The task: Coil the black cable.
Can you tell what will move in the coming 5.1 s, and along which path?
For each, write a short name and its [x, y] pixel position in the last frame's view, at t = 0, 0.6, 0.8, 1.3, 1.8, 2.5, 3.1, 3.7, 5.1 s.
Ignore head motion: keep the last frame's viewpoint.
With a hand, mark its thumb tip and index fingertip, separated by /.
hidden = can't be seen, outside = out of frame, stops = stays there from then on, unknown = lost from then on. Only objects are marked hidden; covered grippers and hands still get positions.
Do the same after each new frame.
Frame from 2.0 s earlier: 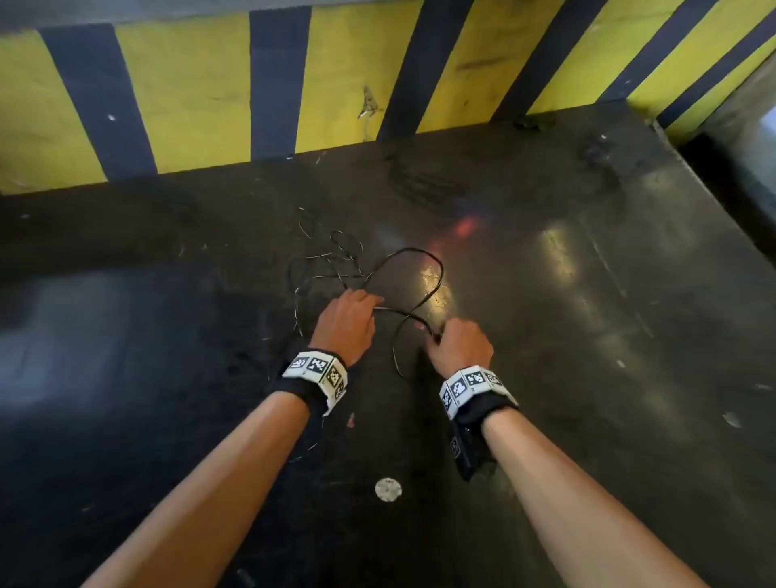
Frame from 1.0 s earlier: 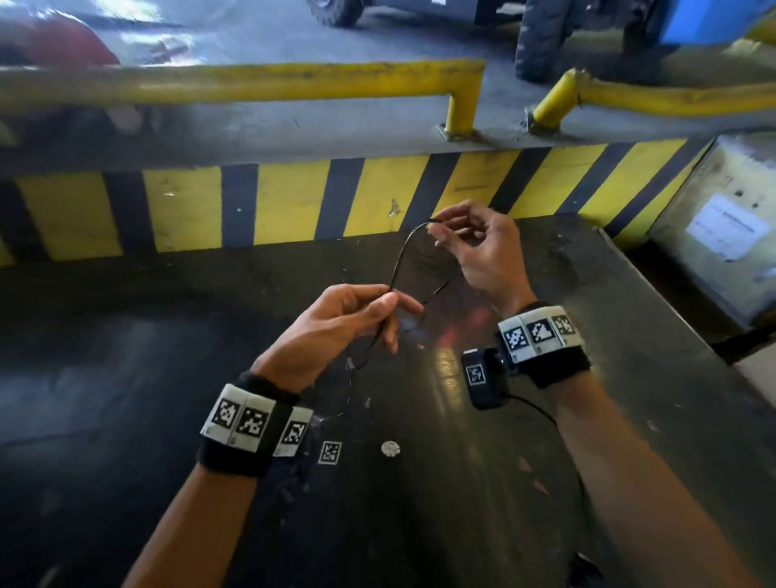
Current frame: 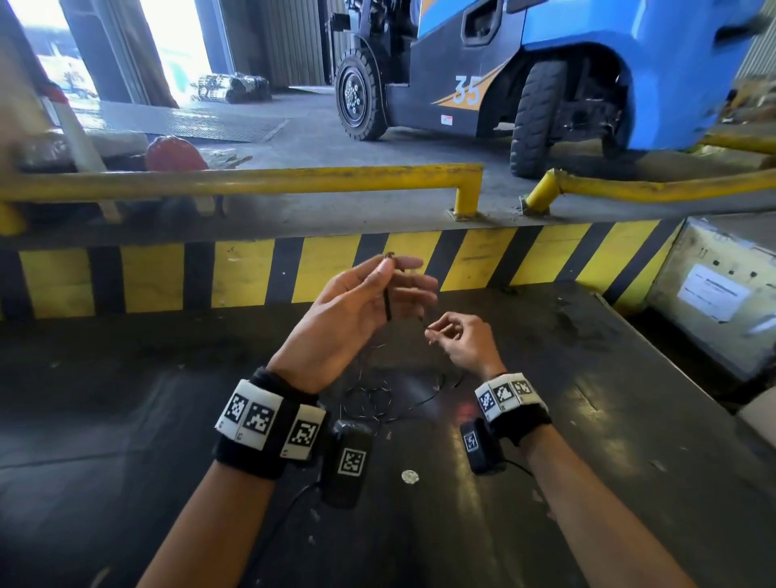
black cable: [388, 382] [403, 383] [428, 350] [389, 313] [414, 330] [385, 313] [390, 292] [390, 325] [322, 284]
left hand: [386, 266]/[421, 269] [406, 269]/[418, 266] [416, 285]/[439, 284] [363, 249]/[390, 240] [408, 304]/[435, 312] [384, 279]/[401, 279] [379, 264]/[408, 257] [396, 302]/[416, 305] [316, 254]/[331, 253]
right hand: [425, 335]/[431, 337] [426, 314]/[425, 317] [426, 266]/[431, 266] [395, 335]/[385, 357] [425, 237]/[431, 257] [398, 329]/[409, 352] [400, 307]/[393, 325] [400, 285]/[411, 298] [442, 340]/[445, 340]

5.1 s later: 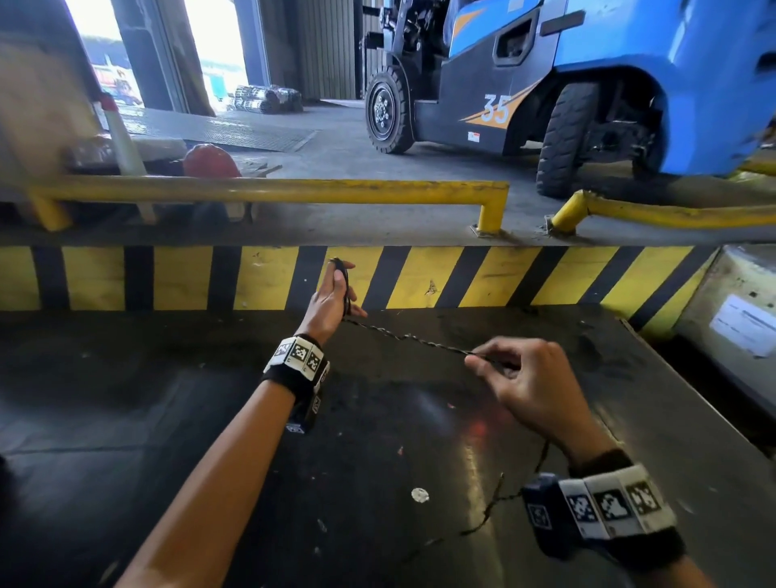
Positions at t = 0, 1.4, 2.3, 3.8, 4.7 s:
black cable: [347, 297] [402, 315] [433, 336] [356, 283] [356, 278]
left hand: [343, 267]/[356, 267] [392, 286]/[434, 288] [432, 313]/[469, 321] [345, 262]/[364, 255] [341, 255]/[369, 249]
right hand: [464, 361]/[468, 362] [422, 325]/[431, 359] [447, 260]/[450, 279] [381, 373]/[389, 409] [379, 342]/[382, 361]

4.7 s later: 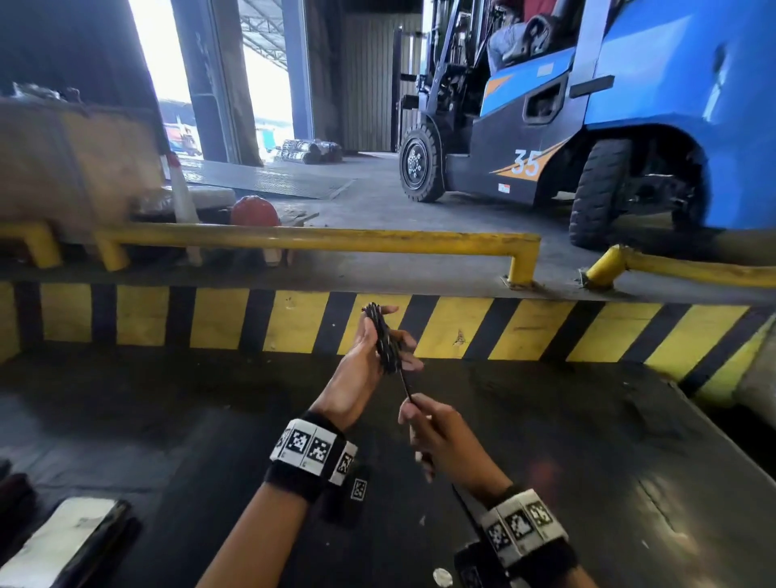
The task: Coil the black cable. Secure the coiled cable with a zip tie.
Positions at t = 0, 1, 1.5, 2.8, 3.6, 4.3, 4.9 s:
black cable: [383, 339] [402, 340] [418, 403] outside outside outside outside
left hand: [369, 317]/[397, 310] [384, 316]/[420, 308] [421, 387]/[436, 393] outside outside outside outside
right hand: [403, 407]/[406, 428] [419, 387]/[411, 399] [439, 417]/[439, 413] outside outside outside outside

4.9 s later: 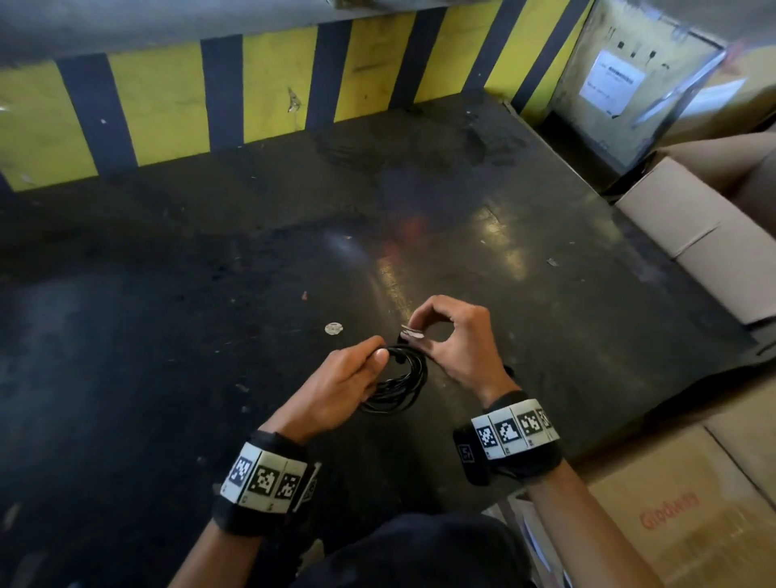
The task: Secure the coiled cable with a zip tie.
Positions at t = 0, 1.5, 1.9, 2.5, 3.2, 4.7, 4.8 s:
black cable: [393, 378] [410, 389] [414, 405] [408, 386] [405, 316] [362, 290] [359, 290]
small black tie strap: [410, 335] [421, 347] [425, 367] [417, 347] [385, 284] [318, 292] [316, 294]
small black tie strap: [509, 371] [509, 371] [509, 371] [503, 370] [450, 329] [399, 293] [402, 292]
left hand: [387, 352]/[380, 376] [395, 357]/[402, 385] [408, 377]/[405, 401] [398, 362]/[397, 386] [378, 308]/[392, 331] [350, 299]/[368, 311] [348, 300]/[368, 311]
right hand: [403, 334]/[414, 329] [411, 345]/[427, 365] [430, 374]/[426, 372] [504, 373]/[502, 368] [443, 330]/[453, 324] [408, 283]/[386, 292] [390, 293]/[381, 291]

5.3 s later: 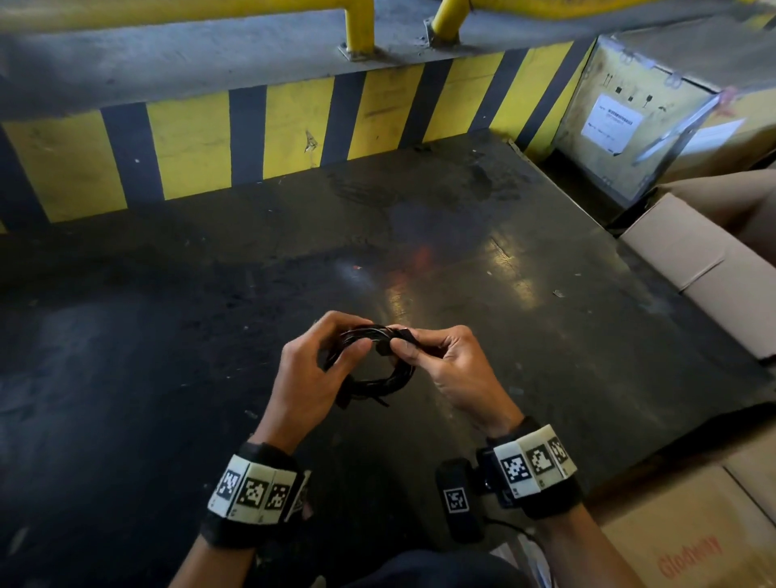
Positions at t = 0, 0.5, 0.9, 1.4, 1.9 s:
black cable: [370, 361] [383, 373] [381, 371] [394, 374] [375, 388]
small black tie strap: [343, 398] [355, 414] [357, 413] [369, 417] hidden
small black tie strap: [395, 339] [411, 322] [414, 332] [421, 330] [407, 354]
left hand: [365, 345]/[364, 320] [362, 345]/[358, 355] [360, 341]/[357, 352] [373, 348]/[368, 358] [366, 386]/[351, 379]
right hand: [400, 343]/[390, 332] [414, 324]/[391, 323] [409, 345]/[388, 334] [411, 329]/[397, 336] [395, 357]/[398, 363]

